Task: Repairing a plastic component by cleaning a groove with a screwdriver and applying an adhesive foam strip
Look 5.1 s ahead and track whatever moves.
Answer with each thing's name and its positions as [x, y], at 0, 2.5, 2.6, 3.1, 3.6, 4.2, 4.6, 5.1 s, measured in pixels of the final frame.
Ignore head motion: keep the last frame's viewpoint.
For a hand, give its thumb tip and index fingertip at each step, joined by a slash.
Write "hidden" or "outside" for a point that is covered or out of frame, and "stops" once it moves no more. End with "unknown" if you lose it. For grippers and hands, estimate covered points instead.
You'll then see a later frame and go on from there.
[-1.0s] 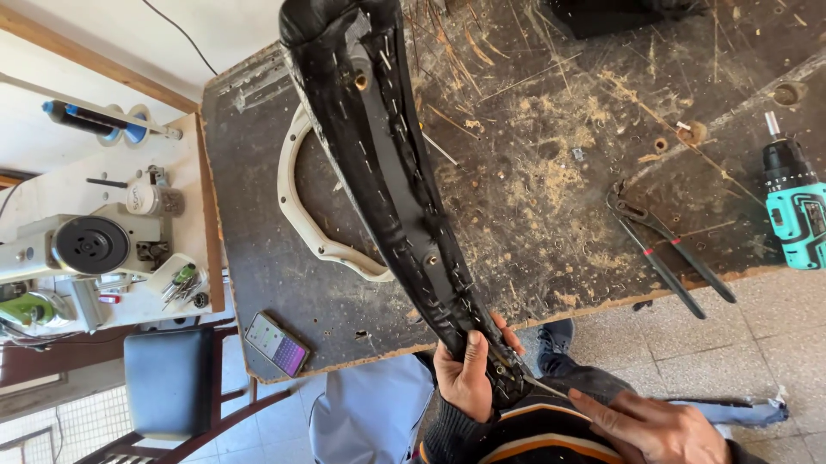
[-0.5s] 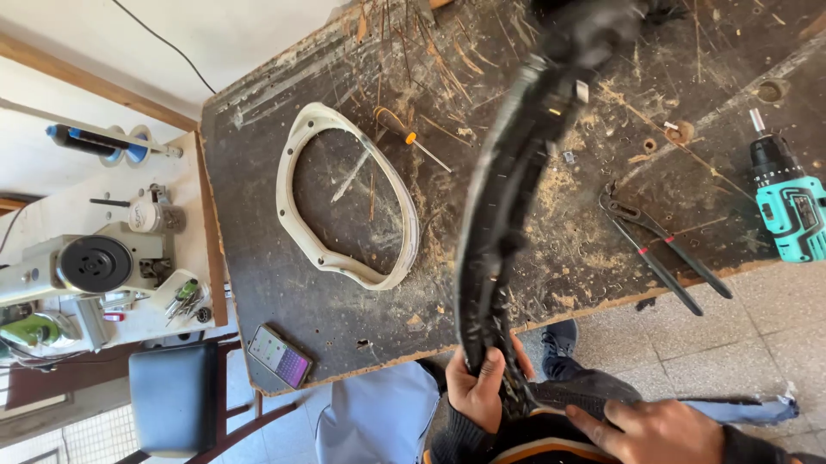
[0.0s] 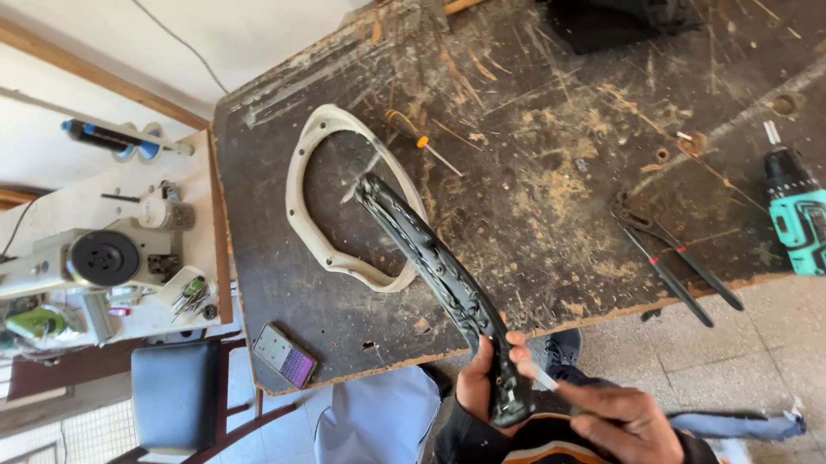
long black padded plastic piece with staples: [449, 284] [535, 379] [535, 378] [527, 410] [525, 409] [521, 408] [524, 403] [522, 410]
flat screwdriver with dark handle: [555, 387] [541, 313] [551, 304] [583, 393] [586, 400] [572, 393] [564, 368] [569, 403]
left hand: [484, 340]/[500, 317] [516, 385]/[529, 337] [525, 411]/[558, 396] [539, 420]/[549, 381] [535, 425]/[544, 384] [529, 428]/[545, 400] [527, 426]/[551, 400] [531, 429]/[539, 398]
right hand: [574, 432]/[553, 395] [545, 346]/[532, 330] [558, 347]/[543, 318] [629, 437]/[599, 393] [636, 442]/[601, 398] [609, 434]/[583, 391] [600, 412]/[585, 369] [616, 444]/[586, 407]

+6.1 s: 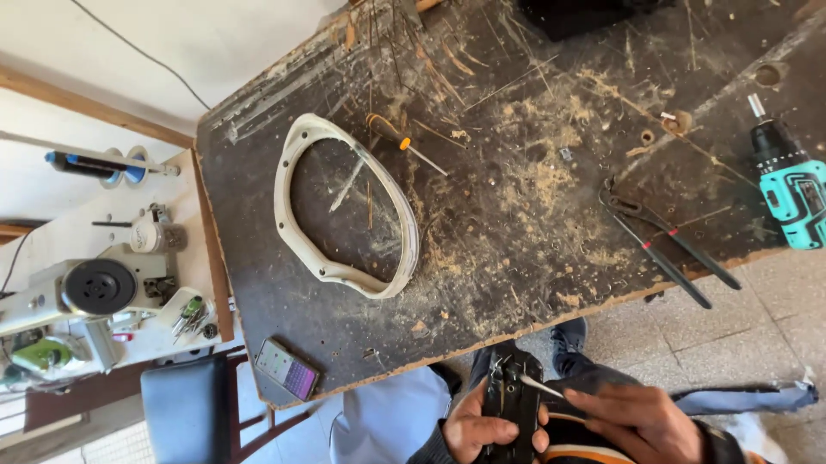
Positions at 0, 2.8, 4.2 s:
long black padded plastic piece with staples: [511, 410] [521, 409] [537, 391]
flat screwdriver with dark handle: [558, 394] [555, 387] [550, 319]
left hand: [518, 426]/[538, 399] [453, 391]/[446, 385] [515, 388]/[506, 393]
right hand: [595, 426]/[571, 391] [589, 430]/[570, 389] [541, 353]/[541, 342]

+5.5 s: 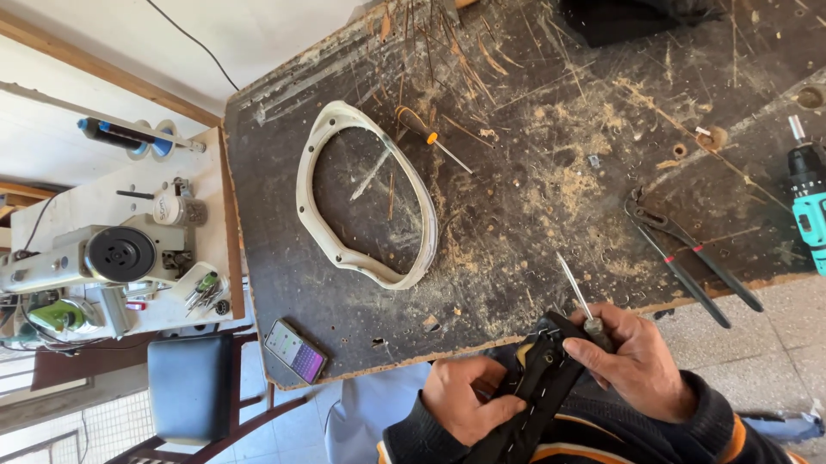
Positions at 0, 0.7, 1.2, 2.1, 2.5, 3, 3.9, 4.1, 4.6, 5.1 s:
long black padded plastic piece with staples: [542, 387] [556, 394] [551, 395] [530, 365] [521, 348] [524, 335] [522, 338] [539, 345] [558, 346] [575, 298]
flat screwdriver with dark handle: [585, 307] [579, 303] [588, 299] [635, 252] [642, 248] [570, 388] [562, 373] [555, 377] [571, 369] [591, 320]
left hand: [525, 401]/[508, 383] [521, 392]/[509, 417] [506, 376]/[515, 394] [478, 407]/[522, 383] [473, 361]/[537, 351] [495, 390]/[540, 359] [492, 403]/[548, 377] [501, 409]/[548, 390] [516, 390]/[558, 378] [525, 358]/[506, 304]
right hand: [568, 342]/[570, 337] [562, 337]/[570, 337] [571, 334]/[577, 333] [605, 280]/[611, 272] [630, 277]/[622, 265] [615, 416]/[582, 375] [614, 410]/[579, 378] [600, 412]/[567, 382] [600, 388]/[576, 362] [597, 340]/[591, 315]

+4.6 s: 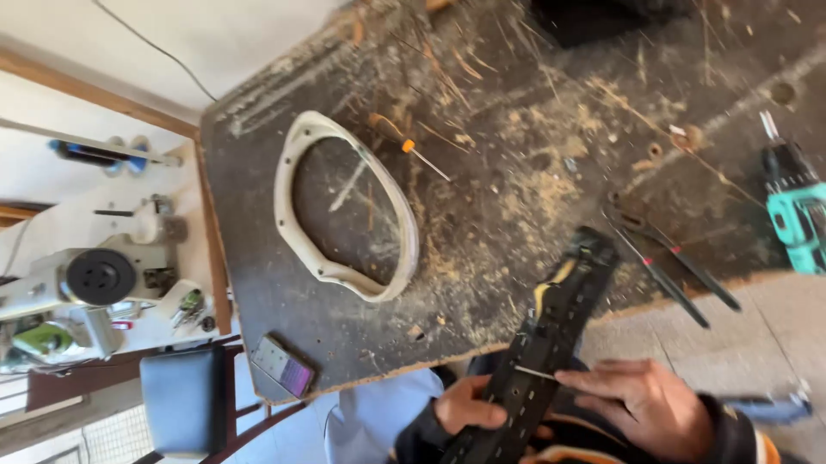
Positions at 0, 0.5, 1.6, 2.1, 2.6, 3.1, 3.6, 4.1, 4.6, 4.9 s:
long black padded plastic piece with staples: [536, 354] [556, 299] [571, 315] stops
flat screwdriver with dark handle: [550, 376] [572, 320] [541, 390] [543, 364] [542, 364] [542, 360] [540, 358] [555, 352] [555, 348] [556, 345]
left hand: [494, 403]/[537, 386] [508, 362]/[488, 307] [501, 350]/[505, 300] [501, 353]/[505, 303] stops
right hand: [578, 395]/[555, 369] [579, 340]/[572, 315] [539, 404]/[543, 386] [550, 396]/[548, 365] [551, 398]/[546, 367] [553, 401]/[545, 366] [552, 396]/[549, 365] [566, 386]/[558, 354] [578, 379]/[559, 347] [576, 369]/[563, 351]

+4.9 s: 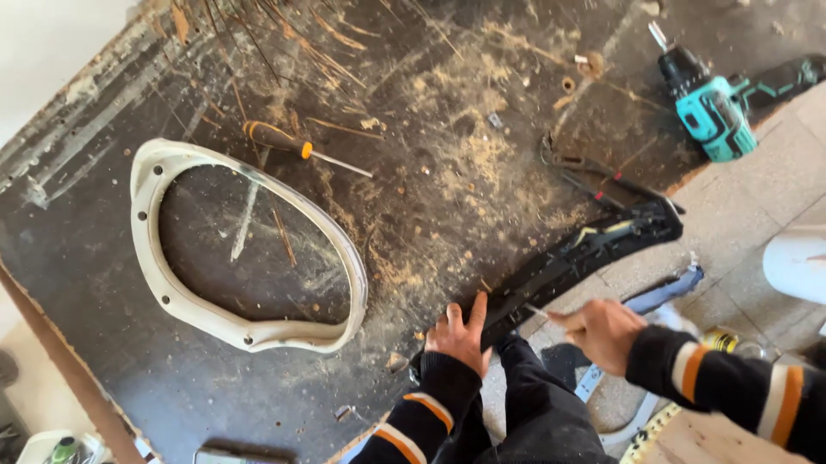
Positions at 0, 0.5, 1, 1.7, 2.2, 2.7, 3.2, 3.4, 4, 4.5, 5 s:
long black padded plastic piece with staples: [545, 276] [533, 262] [543, 277] [542, 280] [534, 269] [530, 273] [532, 275] [516, 258] [484, 293] [483, 312] [481, 315]
flat screwdriver with dark handle: [545, 314] [534, 312] [561, 315] [557, 311] [546, 315] [582, 291] [580, 281] [557, 263] [578, 319] [568, 297] [561, 304]
left hand: [491, 349]/[480, 291] [490, 343]/[470, 291] [486, 345]/[474, 292] [488, 348]/[477, 293] [487, 348]/[471, 293] [486, 346]/[468, 288] [481, 351]/[472, 289] [484, 345]/[465, 280] [446, 361]/[434, 298] [526, 326]/[501, 264] [523, 313]/[507, 260]
right hand: [575, 330]/[553, 318] [539, 330]/[534, 315] [583, 345]/[566, 316] [585, 333]/[560, 312] [553, 337]/[548, 316] [609, 319]/[586, 288] [627, 309]/[584, 278] [593, 306]/[562, 267] [594, 348]/[581, 316] [591, 329]/[573, 296] [584, 330]/[564, 300]

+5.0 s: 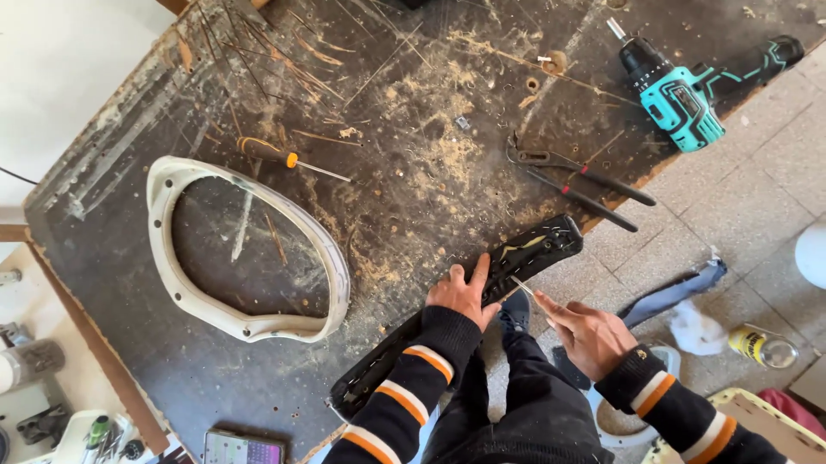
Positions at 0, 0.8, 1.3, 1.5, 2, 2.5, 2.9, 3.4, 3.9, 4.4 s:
flat screwdriver with dark handle: [533, 295] [531, 284] [528, 289] [530, 298] [538, 283] [538, 280] [551, 284] [547, 275] [552, 278] [570, 280]
right hand: [555, 321]/[536, 291] [562, 296]/[536, 286] [551, 314]/[529, 290] [539, 321]/[529, 298] [563, 312]/[541, 282] [561, 302]/[536, 280] [573, 315]/[558, 285] [576, 307]/[555, 275] [585, 304]/[556, 276] [587, 313]/[565, 289]

